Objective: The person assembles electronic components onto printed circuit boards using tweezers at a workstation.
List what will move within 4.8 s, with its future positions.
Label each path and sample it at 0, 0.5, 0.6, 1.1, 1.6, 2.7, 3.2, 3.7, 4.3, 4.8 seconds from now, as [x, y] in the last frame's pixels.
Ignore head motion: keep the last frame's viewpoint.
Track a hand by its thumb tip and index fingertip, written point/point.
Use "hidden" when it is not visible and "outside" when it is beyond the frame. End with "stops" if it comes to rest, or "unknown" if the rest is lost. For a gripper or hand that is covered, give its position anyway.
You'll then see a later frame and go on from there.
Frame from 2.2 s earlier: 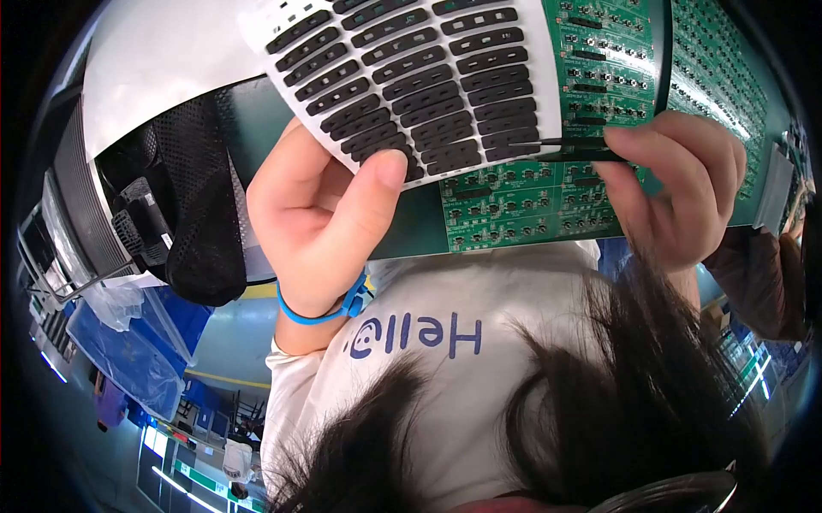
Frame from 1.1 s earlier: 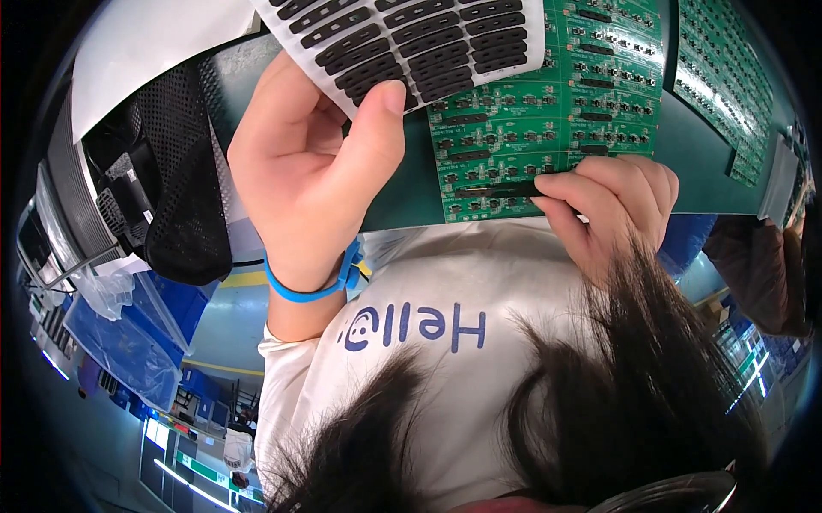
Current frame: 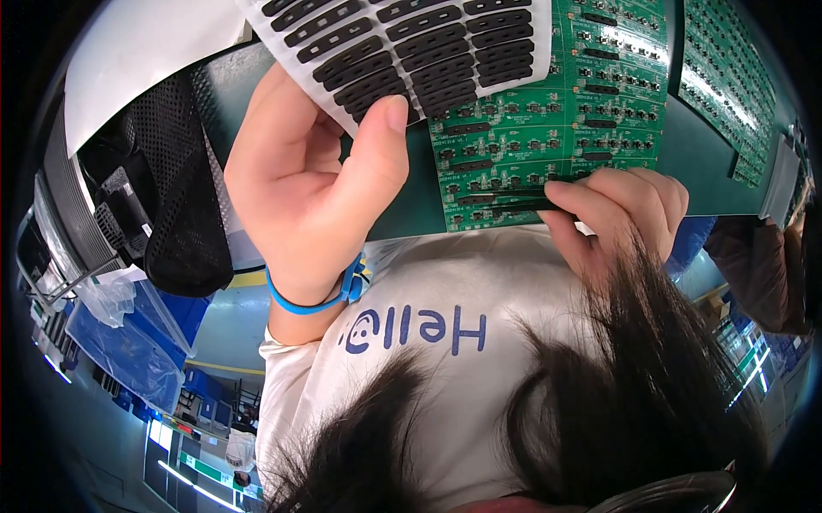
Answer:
white sheets of black adhesive pads: [405, 45] [409, 44] [405, 48] [407, 46] [428, 53] [445, 63] [451, 65] [443, 62] stops
black tweezers: [537, 199] [536, 194] [534, 195] [540, 200] [562, 124] [547, 120] [560, 148] [530, 212] stops
black adhesive pad: hidden hidden hidden hidden [511, 107] [514, 109] [488, 150] [479, 217] stops
left hand: [392, 119]/[362, 36] [392, 116]/[364, 35] [389, 117]/[361, 40] [386, 119]/[364, 39] [375, 129]/[374, 51] [421, 129]/[413, 69] [421, 114]/[415, 62] [362, 92]/[351, 39] [359, 93]/[354, 43] [355, 99]/[344, 44]
right hand: [550, 207]/[553, 191] [556, 208]/[564, 186] [554, 210]/[562, 189] [558, 212]/[567, 191] [579, 131]/[591, 112] [568, 127]/[573, 110] [574, 160]/[584, 141] [544, 224]/[548, 208] stops

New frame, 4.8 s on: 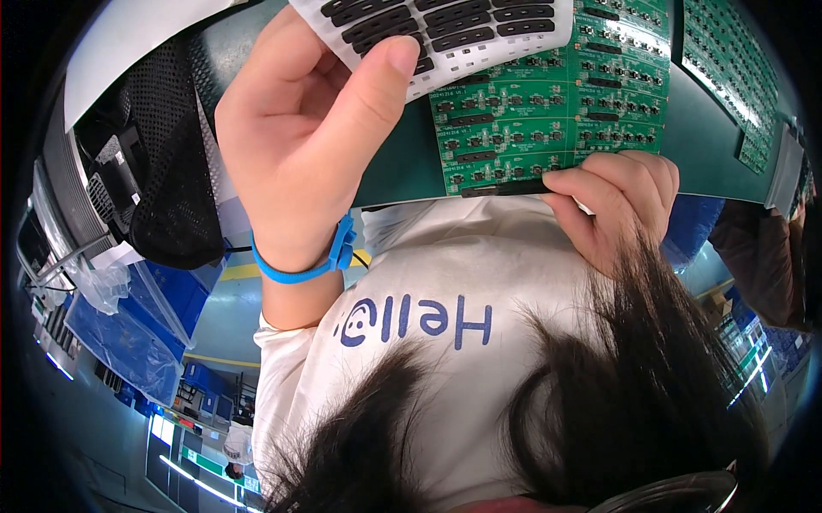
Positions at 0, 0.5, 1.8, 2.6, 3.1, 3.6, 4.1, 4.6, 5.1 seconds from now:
white sheets of black adhesive pads: [439, 28] [441, 29] [435, 29] [420, 29] [418, 20] [572, 62] outside outside outside
black tweezers: [533, 186] [535, 187] [543, 189] [540, 188] [564, 191] [590, 156] [631, 143] [604, 155] [607, 162]
black adhesive pad: hidden hidden hidden hidden hidden [562, 138] [568, 140] [555, 155] [558, 160]
left hand: [348, 58]/[339, 9] [349, 60]/[329, 6] [337, 61]/[314, 9] [331, 61]/[314, 12] [357, 61]/[354, 3] [534, 142]/[547, 87] [482, 43]/[473, 8] [391, 28]/outside [396, 41]/outside
right hand: [551, 196]/[553, 178] [553, 199]/[555, 179] [564, 195]/[570, 182] [559, 197]/[566, 186] [573, 190]/[586, 173] [606, 152]/[630, 145] [636, 149]/[661, 138] [617, 167]/[630, 153] [618, 173]/[633, 156]

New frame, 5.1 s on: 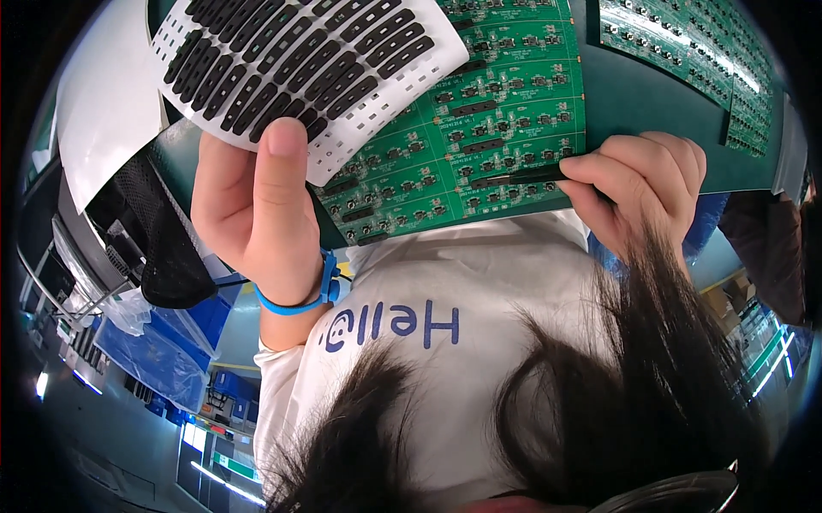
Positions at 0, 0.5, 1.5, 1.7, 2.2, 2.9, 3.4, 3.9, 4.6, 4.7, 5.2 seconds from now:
white sheets of black adhesive pads: [306, 67] [303, 74] [302, 76] [301, 75] [294, 78] [392, 110] [404, 106] [294, 62] [296, 75] stops
black tweezers: [548, 173] [547, 175] [547, 176] [550, 177] [555, 173] [577, 174] [572, 169] [548, 192] stops
black adhesive pad: hidden hidden hidden hidden hidden [488, 183] [489, 181] [498, 199] stops
left hand: [276, 134]/[258, 82] [278, 140]/[252, 86] [272, 142]/[246, 79] [272, 142]/[247, 83] [246, 141]/[232, 88] [320, 253]/[326, 146] [372, 223]/[372, 161] [256, 138]/[244, 89] [267, 136]/[254, 93] [266, 137]/[252, 94] [267, 144]/[249, 97]
right hand: [567, 183]/[576, 164] [566, 181]/[575, 166] [567, 183]/[577, 167] [570, 184]/[578, 167] [576, 184]/[583, 164] [587, 169]/[616, 155] [574, 174]/[596, 149] [562, 196]/[572, 188] stops

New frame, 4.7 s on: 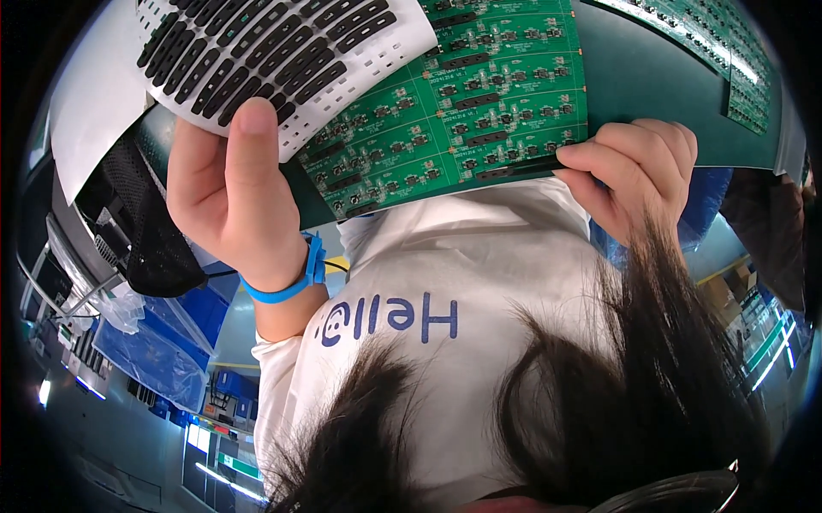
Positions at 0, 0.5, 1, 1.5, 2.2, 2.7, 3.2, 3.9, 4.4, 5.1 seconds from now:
white sheets of black adhesive pads: [283, 54] [280, 59] [275, 58] [218, 55] [116, 115] stops
black tweezers: [545, 163] [543, 165] [541, 171] [635, 119] [682, 86] stops
green circuit board panel with black pads: [426, 77] [426, 77] [426, 77] [426, 77] [426, 77] [426, 77] [426, 77] outside hidden hidden
left hand: [246, 105]/[235, 66] [248, 112]/[232, 69] [243, 115]/[228, 67] [192, 138]/[166, 79] unknown
right hand: [563, 169]/[569, 152] [560, 171]/[570, 153] [557, 179]/[567, 162] [616, 138]/[632, 124] [399, 114]/outside [352, 113]/[365, 7] [462, 88]/[530, 21] [564, 58]/outside unknown

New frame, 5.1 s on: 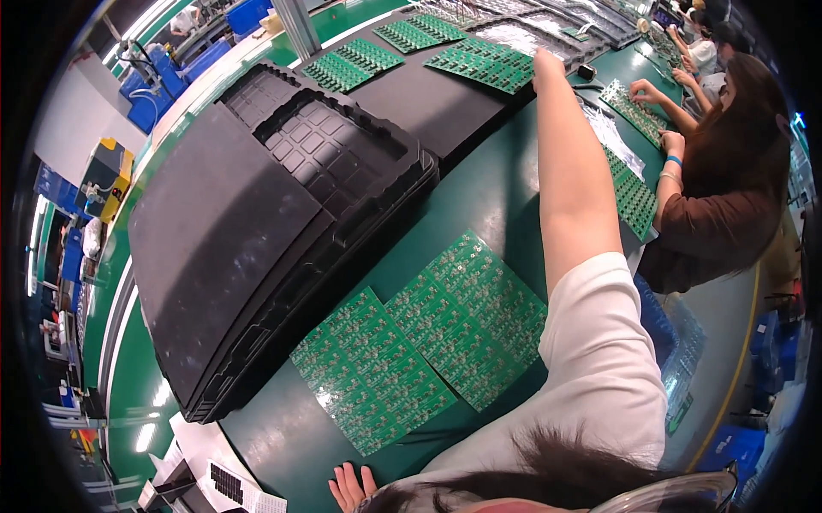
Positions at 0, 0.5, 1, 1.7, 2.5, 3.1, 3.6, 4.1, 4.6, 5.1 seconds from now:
white sheets of black adhesive pads: [242, 491] [242, 491] [242, 491] [242, 491] [242, 491] [242, 491] [246, 485] [236, 512] [170, 435] [259, 397]
black tweezers: [437, 436] [437, 436] [437, 436] [423, 439] [413, 384] [347, 292] [333, 297] [330, 305] [332, 329] [342, 370]
green circuit board panel: [372, 369] [372, 369] [365, 370] [332, 441] [351, 448] [361, 455] stops
left hand: [361, 475]/[357, 468] [375, 479]/[353, 462] [355, 431]/[332, 388] [355, 485]/[322, 458] [381, 492]/[360, 471] [249, 485]/[230, 491] [244, 475]/[217, 478] [227, 494]/[198, 481] [198, 424]/[140, 409] [274, 409]/[211, 395]
right hand: [539, 48]/[541, 59] outside unknown

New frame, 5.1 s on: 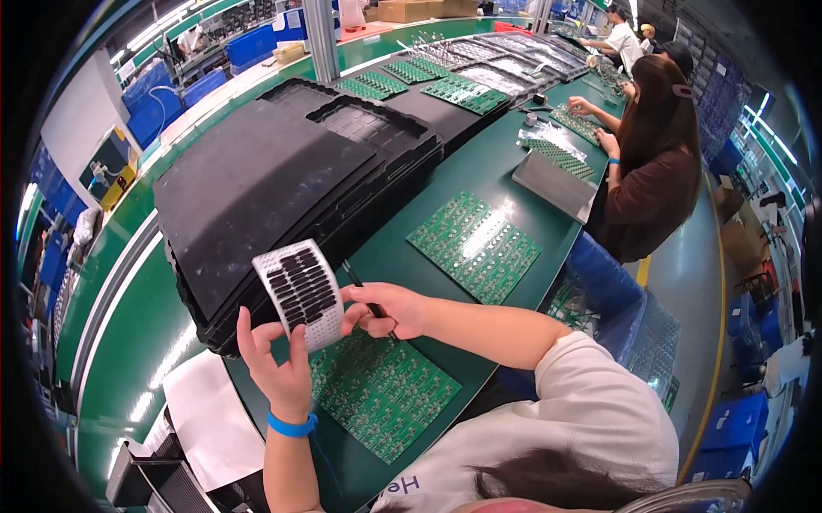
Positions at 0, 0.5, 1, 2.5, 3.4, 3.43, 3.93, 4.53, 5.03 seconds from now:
white sheets of black adhesive pads: [299, 292] [318, 270] [308, 289] [297, 348] [285, 347] [285, 348] [280, 351] [280, 352] [270, 345]
black tweezers: [365, 292] [381, 271] [373, 281] [363, 339] [356, 327] [355, 328] [345, 341] [328, 351] [347, 333]
left hand: [299, 330]/[239, 305] [303, 325]/[268, 300] [310, 334]/[268, 295] [304, 365]/[316, 360] [296, 357]/[297, 355] [298, 358]/[299, 356] [294, 365]/[297, 358] [296, 377]/[292, 370] [287, 362]/[291, 365]
right hand: [348, 289]/[328, 303] [355, 281]/[355, 278] [348, 299]/[349, 295] [355, 359]/[350, 348] [360, 328]/[352, 317] [360, 331]/[352, 322] [355, 337]/[347, 336] [342, 346]/[340, 343] [356, 338]/[350, 331]

